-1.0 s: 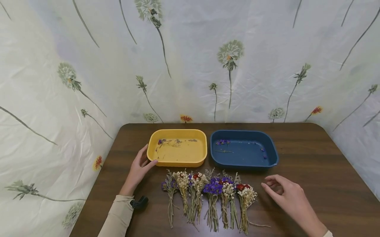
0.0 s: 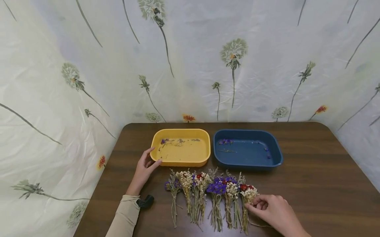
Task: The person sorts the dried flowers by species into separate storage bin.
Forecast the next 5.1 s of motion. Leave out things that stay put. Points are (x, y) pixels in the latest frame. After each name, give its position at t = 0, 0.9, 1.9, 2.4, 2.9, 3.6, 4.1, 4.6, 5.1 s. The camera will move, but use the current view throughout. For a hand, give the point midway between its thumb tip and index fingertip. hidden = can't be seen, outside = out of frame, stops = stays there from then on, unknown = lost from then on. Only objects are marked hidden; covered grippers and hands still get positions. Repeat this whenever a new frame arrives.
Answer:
white and red dried flower bouquet: (247, 199) (254, 196) (252, 178) (240, 168) (218, 155) (200, 139) (191, 137) (185, 142) (183, 147)
right hand: (253, 204) (260, 201) (258, 180) (245, 170) (224, 157) (208, 141) (199, 139) (194, 144) (193, 151)

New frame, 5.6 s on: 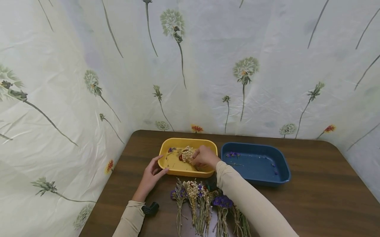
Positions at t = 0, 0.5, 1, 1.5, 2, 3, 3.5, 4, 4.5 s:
white and red dried flower bouquet: (236, 211) (236, 211) (236, 211) (236, 211) (236, 211) (239, 204) stops
right hand: (199, 159) (201, 158) (206, 153) (222, 164) (241, 187) (246, 210) (246, 208) (244, 209) (248, 208)

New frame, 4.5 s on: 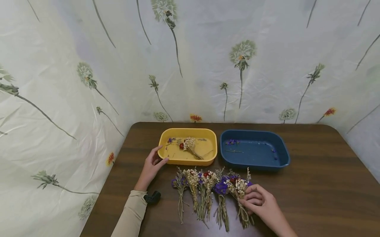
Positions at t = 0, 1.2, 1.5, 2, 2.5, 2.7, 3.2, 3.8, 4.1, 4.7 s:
white and red dried flower bouquet: (239, 190) (239, 181) (236, 175) (230, 163) (222, 154) (218, 152) (208, 144) (198, 141) (196, 143) (194, 144)
right hand: (248, 194) (249, 185) (246, 178) (240, 167) (231, 158) (227, 156) (218, 147) (209, 144) (208, 146) (206, 147)

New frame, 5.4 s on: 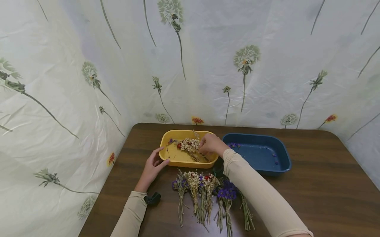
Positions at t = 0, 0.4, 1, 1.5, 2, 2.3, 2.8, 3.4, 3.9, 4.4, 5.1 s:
right hand: (207, 150) (206, 147) (210, 145) (215, 153) (216, 167) (218, 174) (221, 185) (215, 194) (215, 193) (217, 191) (218, 189)

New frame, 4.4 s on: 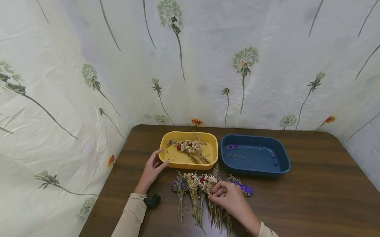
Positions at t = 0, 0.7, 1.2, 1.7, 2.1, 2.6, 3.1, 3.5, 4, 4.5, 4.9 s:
white and red dried flower bouquet: (208, 186) (210, 185) (212, 178) (213, 166) (212, 159) (208, 149) (201, 141) (199, 144) (193, 145) (197, 143) (197, 144)
right hand: (217, 193) (218, 190) (220, 182) (222, 171) (222, 163) (218, 153) (212, 145) (209, 146) (204, 147) (210, 148) (206, 149)

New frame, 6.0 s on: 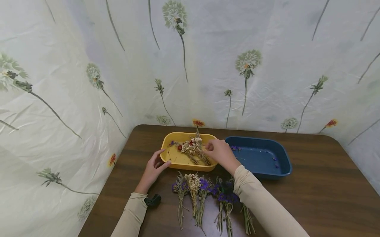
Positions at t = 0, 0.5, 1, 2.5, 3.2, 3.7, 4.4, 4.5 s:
cream dried flower bouquet: (194, 186) (194, 186) (194, 186) (193, 186) (193, 184) (193, 183) (190, 180) (191, 178)
right hand: (211, 150) (211, 158) (210, 168) (201, 199) (202, 197) (203, 195) (203, 189) (204, 188)

